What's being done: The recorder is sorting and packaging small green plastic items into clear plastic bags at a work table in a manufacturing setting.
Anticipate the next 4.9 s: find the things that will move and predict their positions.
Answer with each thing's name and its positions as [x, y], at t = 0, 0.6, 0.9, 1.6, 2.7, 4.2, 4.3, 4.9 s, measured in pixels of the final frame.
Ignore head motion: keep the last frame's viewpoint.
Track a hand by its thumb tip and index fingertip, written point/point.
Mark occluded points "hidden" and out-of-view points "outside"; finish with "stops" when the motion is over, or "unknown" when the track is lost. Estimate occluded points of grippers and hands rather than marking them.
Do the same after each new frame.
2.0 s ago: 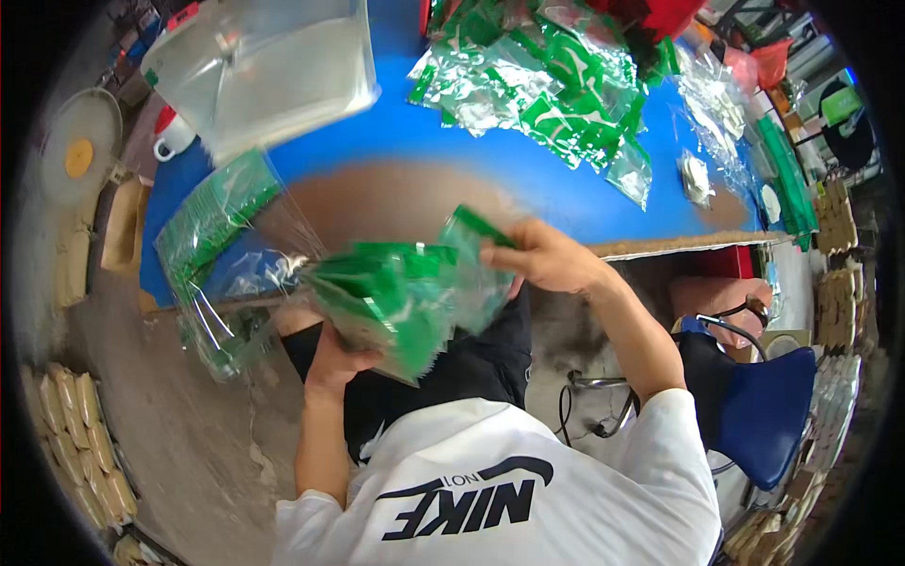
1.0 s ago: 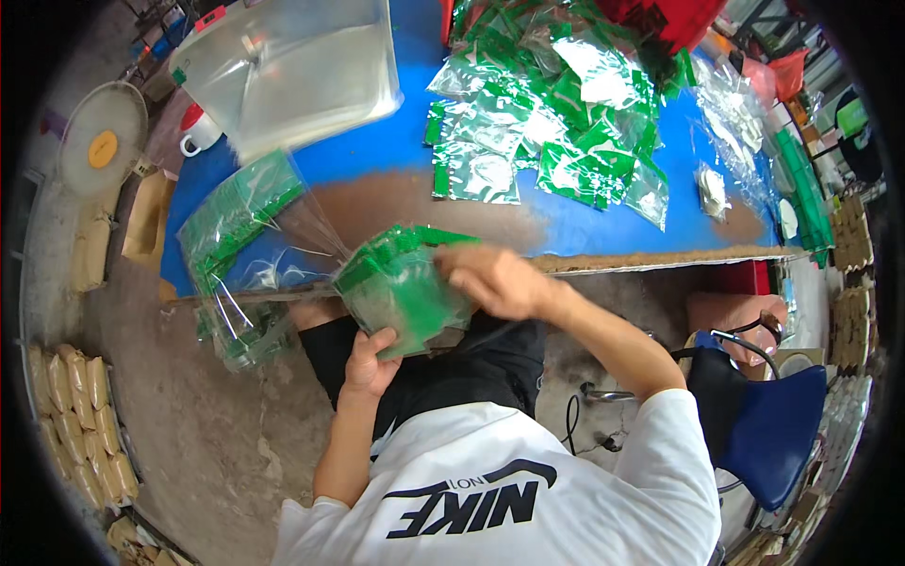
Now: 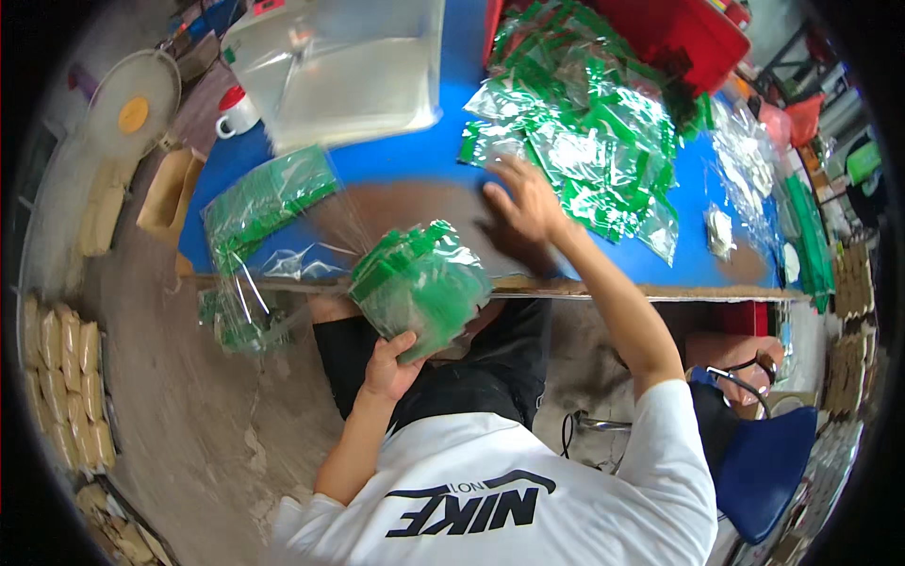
stack of green plastic packets: [420, 289] [420, 288] [410, 304] [409, 313] [456, 206] [436, 185] [438, 183] [444, 182]
left hand: [410, 333]/[419, 306] [409, 336]/[421, 304] [391, 353]/[401, 321] [383, 360]/[398, 327] [449, 254]/[430, 192] [452, 238]/[448, 191] [455, 232]/[451, 191] [448, 232]/[453, 197]
right hand: [488, 189]/[491, 173] [484, 247]/[473, 221] [509, 303]/[494, 264] [491, 231]/[502, 195] [460, 261]/[490, 169] [445, 241]/[470, 182] [447, 244]/[470, 182] [461, 227]/[471, 211]

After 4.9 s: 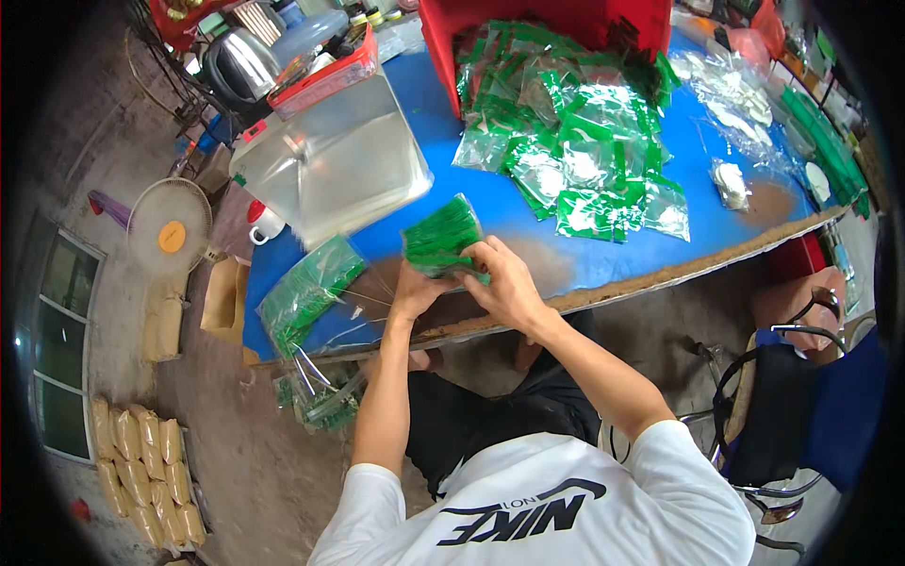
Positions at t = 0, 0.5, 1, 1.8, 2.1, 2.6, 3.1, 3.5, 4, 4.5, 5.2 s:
stack of green plastic packets: [444, 239] [449, 258] [461, 267] [467, 279] [463, 267] [460, 306] [468, 283] [478, 279] [442, 289] [474, 247] [428, 257]
clear plastic bag of green packets: [318, 304] [318, 304] [318, 304] [318, 304] [318, 304] [318, 304] [318, 304] [318, 304] [318, 304] [320, 308] [351, 315]
left hand: [464, 281]/[459, 248] [464, 290]/[453, 254] [480, 299]/[467, 257] [485, 306]/[474, 266] [491, 293]/[478, 264] [445, 348]/[450, 296] [398, 293]/[432, 264] [403, 276]/[433, 280] [360, 309]/[372, 301] [327, 377]/[322, 343] [407, 321]/[400, 314]
right hand: [468, 274]/[471, 257] [468, 292]/[483, 214] [479, 280]/[463, 249] [489, 250]/[487, 231] [491, 238]/[477, 223] [483, 292]/[432, 348] [471, 303]/[505, 249] [482, 306]/[517, 229] [452, 315]/[474, 226] [482, 276]/[512, 208] [437, 260]/[442, 230]

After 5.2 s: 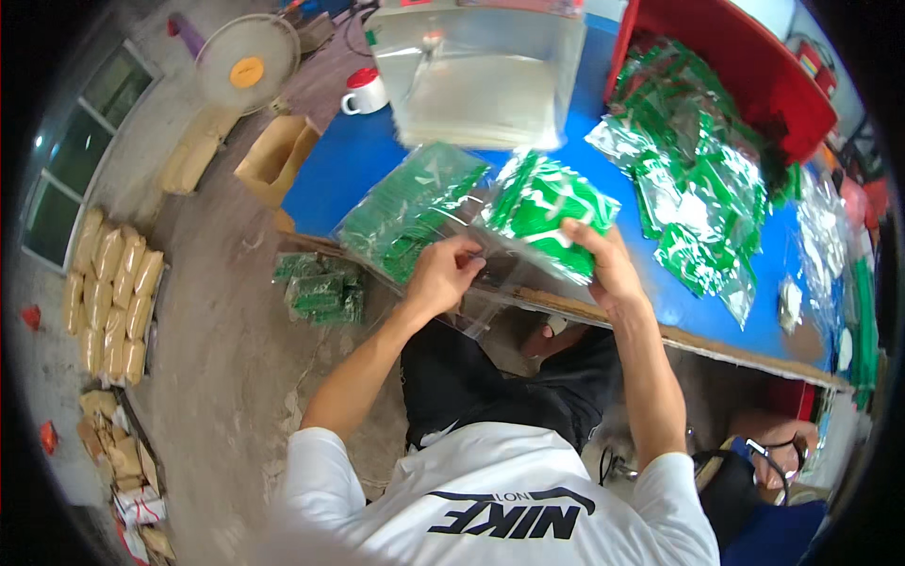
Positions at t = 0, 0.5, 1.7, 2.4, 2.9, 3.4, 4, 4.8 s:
stack of green plastic packets: [549, 212] [526, 253] [453, 195] [454, 188] hidden hidden hidden hidden
clear plastic bag of green packets: [421, 226] [435, 208] [429, 214] [455, 216] [463, 219] [478, 223] [432, 230] [361, 207]
left hand: [479, 261]/[475, 250] [480, 224]/[475, 213] [519, 216]/[510, 201] [385, 170]/[399, 160] [420, 213]/[416, 166] [489, 233]/[486, 177] [412, 251]/[432, 205] [518, 313]/[533, 319]
right hand: [565, 222]/[569, 194] [534, 249]/[522, 237] [465, 213]/[469, 179] [472, 190]/[502, 184] [458, 250]/[492, 210] [544, 307]/[554, 290] [677, 205]/[720, 201] [532, 326]/[554, 271]

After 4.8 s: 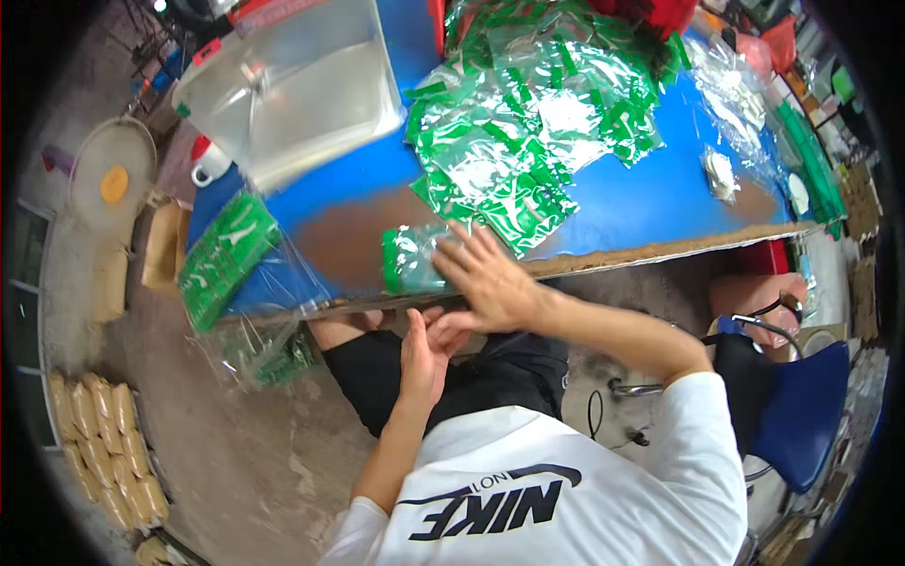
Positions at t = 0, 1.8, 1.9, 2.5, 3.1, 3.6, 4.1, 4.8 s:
stack of green plastic packets: [421, 260] [438, 346] [436, 352] [389, 302] [418, 300] [421, 299] [396, 300] [427, 358]
left hand: [424, 309]/[445, 307] [411, 337]/[407, 325] [405, 341]/[404, 324] [400, 322]/[393, 303] [422, 317]/[425, 299] [436, 326]/[430, 299] [401, 330]/[396, 308] [416, 362]/[409, 341]
right hand: [440, 317]/[440, 253] [458, 305]/[446, 262] [450, 313]/[450, 294] [473, 128]/[484, 113] [483, 139]/[477, 112] [464, 207]/[466, 168] [445, 220]/[451, 180] [479, 298]/[459, 272]

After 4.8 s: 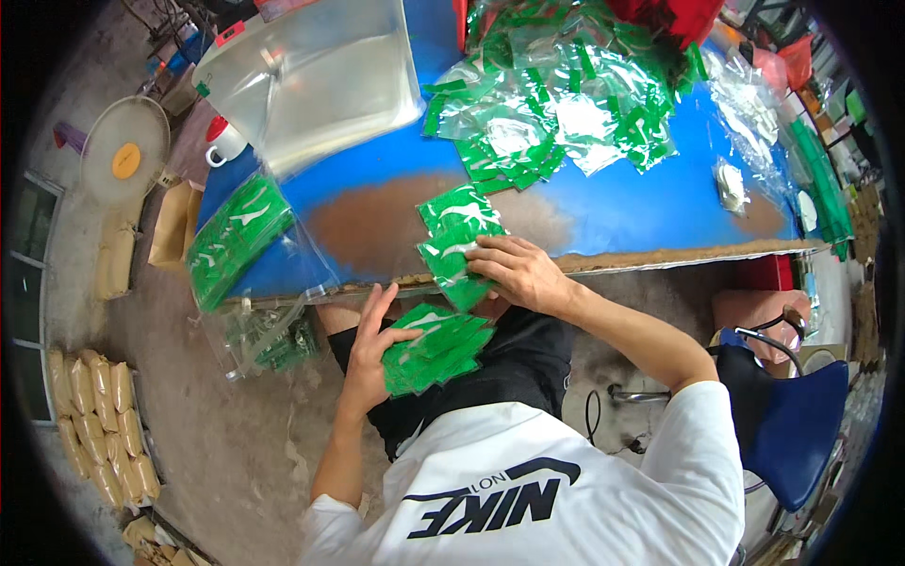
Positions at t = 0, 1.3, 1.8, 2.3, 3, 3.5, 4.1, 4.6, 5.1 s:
stack of green plastic packets: [433, 348] [408, 325] [396, 301] [382, 278] [482, 260] [416, 185] [431, 209] [426, 219] [391, 293]
left hand: [421, 351]/[416, 330] [377, 331]/[383, 311] [379, 332]/[386, 317] [377, 314]/[382, 286] [409, 228]/[455, 226] [421, 225]/[392, 181] [434, 230]/[406, 184] [440, 251]/[435, 227] [394, 321]/[403, 298]
right hand: [488, 292]/[471, 265] [463, 292]/[457, 243] [517, 192]/[522, 163] [506, 151]/[496, 140] [465, 252]/[439, 203] [438, 235]/[453, 143] [440, 238]/[448, 181] [447, 250]/[439, 195] [476, 230]/[475, 191]

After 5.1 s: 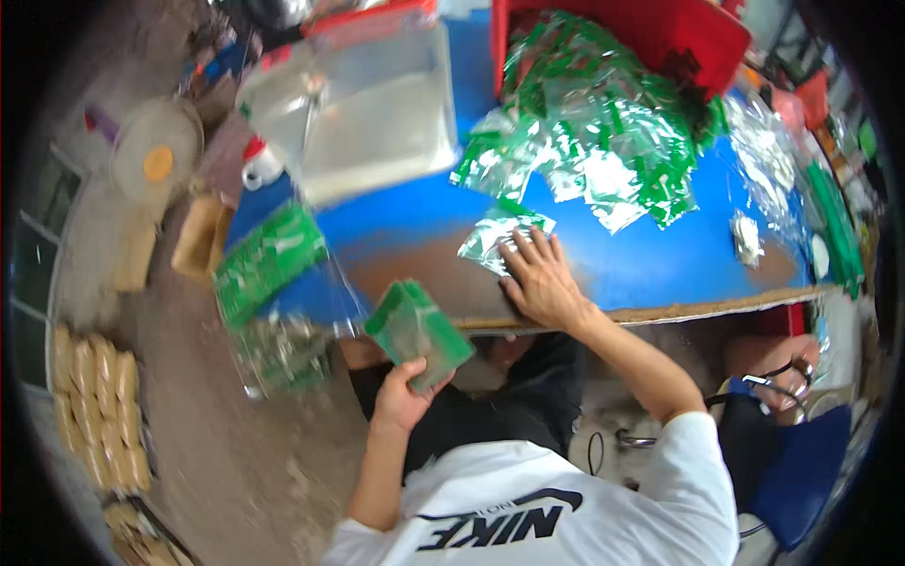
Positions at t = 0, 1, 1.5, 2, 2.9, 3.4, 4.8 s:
stack of green plastic packets: [417, 334] [428, 341] [426, 345] [424, 345] [426, 331] [425, 333] [444, 323]
left hand: [418, 361]/[428, 339] [431, 375]/[433, 347] [433, 376]/[431, 347] [424, 382]/[425, 346] [425, 371]/[420, 342] [420, 374]/[416, 343] [440, 381]/[441, 352]
right hand: [502, 280]/[503, 241] [502, 219]/[509, 189] [504, 162]/[518, 141] [459, 252]/[465, 226] [459, 229]/[463, 232] [464, 276]/[475, 275] [507, 322]/[503, 307]

